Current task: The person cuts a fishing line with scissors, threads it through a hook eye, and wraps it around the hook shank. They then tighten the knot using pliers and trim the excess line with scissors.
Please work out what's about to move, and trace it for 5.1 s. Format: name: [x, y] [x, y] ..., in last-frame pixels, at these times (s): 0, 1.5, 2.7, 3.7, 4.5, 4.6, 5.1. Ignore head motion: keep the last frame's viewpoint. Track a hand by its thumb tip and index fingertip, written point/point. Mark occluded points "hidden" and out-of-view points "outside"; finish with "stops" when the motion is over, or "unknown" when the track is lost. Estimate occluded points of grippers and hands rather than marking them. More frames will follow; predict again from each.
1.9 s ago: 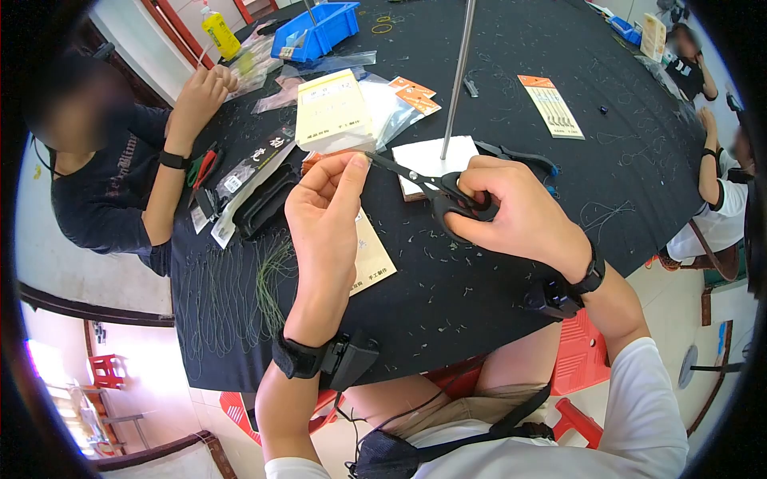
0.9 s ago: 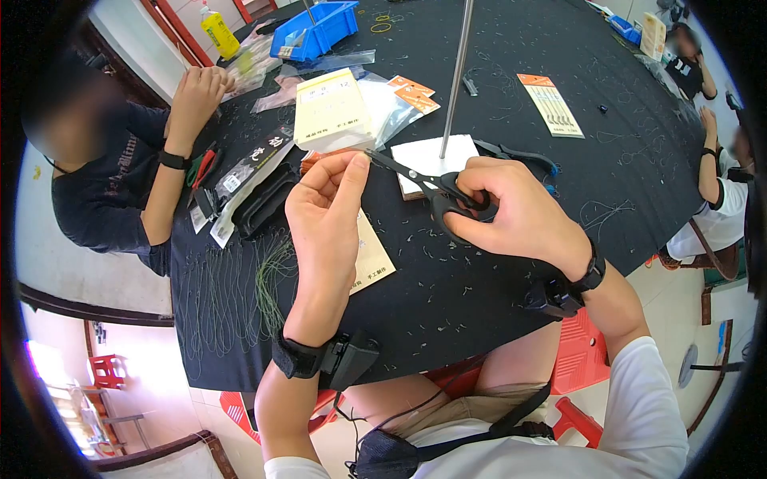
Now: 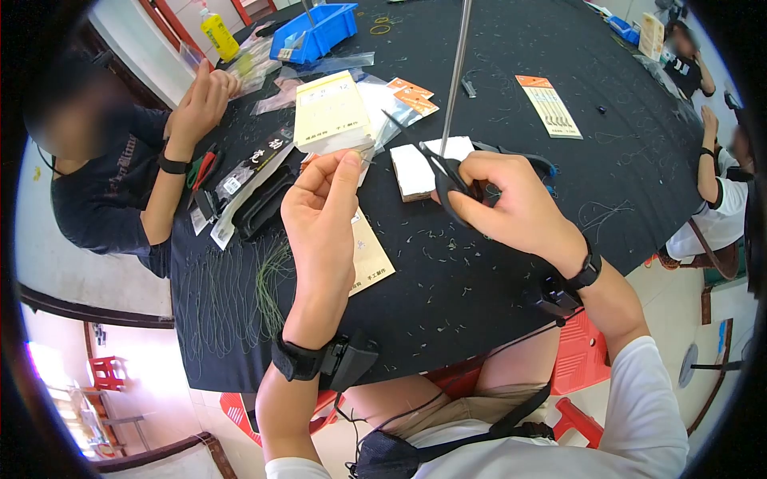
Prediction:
black scissors: [436, 165] [436, 234] stops
fishing hook with tied line: [356, 152] [432, 193] [442, 180] [551, 214] [539, 215] [539, 215] hidden
left hand: [351, 155]/[358, 154] [419, 189]/[420, 186] [371, 162]/[393, 156] [418, 198]/[432, 186] [428, 203]/[444, 196] stops
right hand: [450, 201]/[483, 200] [446, 213]/[456, 192] [459, 194]/[465, 186] [569, 217]/[570, 215] [534, 187]/[531, 152] [534, 182]/[530, 151] [609, 161]/[599, 145]

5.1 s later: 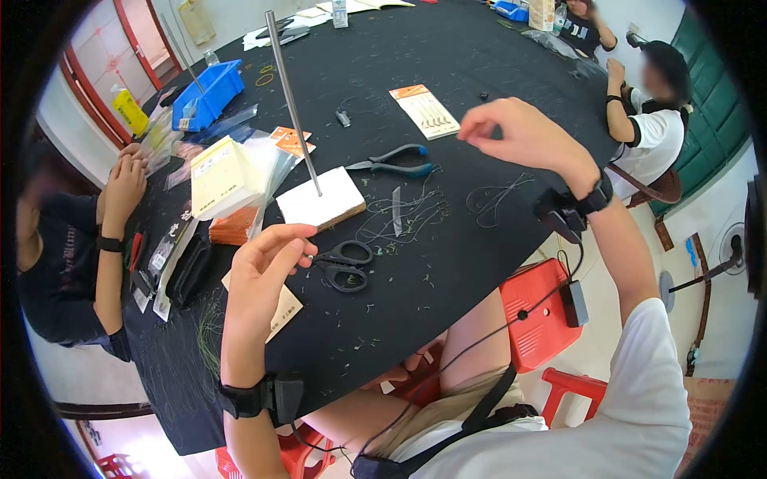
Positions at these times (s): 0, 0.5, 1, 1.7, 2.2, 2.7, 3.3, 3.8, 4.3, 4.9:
looped length of fishing line: [493, 199] [482, 206] [508, 195] [487, 188] [452, 231] [443, 230] stops
right hand: [476, 145]/[464, 134] [480, 201]/[477, 190] [488, 146]/[487, 146] [485, 135]/[485, 136] [488, 207]/[475, 200] [496, 198]/[495, 191] [483, 198]/[485, 195] [481, 188]/[481, 187] [473, 203]/[469, 200] [471, 198]/[470, 196]

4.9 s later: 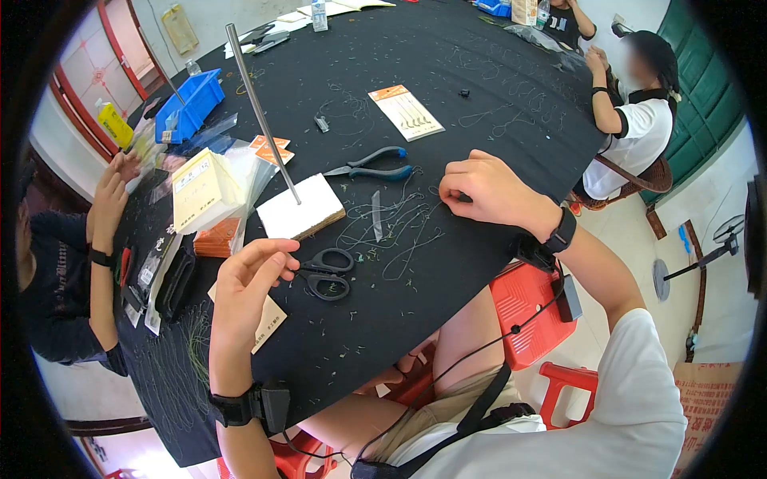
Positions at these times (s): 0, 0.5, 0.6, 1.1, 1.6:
looped length of fishing line: [418, 236] [426, 234] [428, 234] [436, 236] [416, 244]
right hand: [452, 199]/[451, 198] [468, 195]/[468, 196] [470, 195]/[468, 195] [483, 205]/[481, 204] [452, 199]/[454, 202]

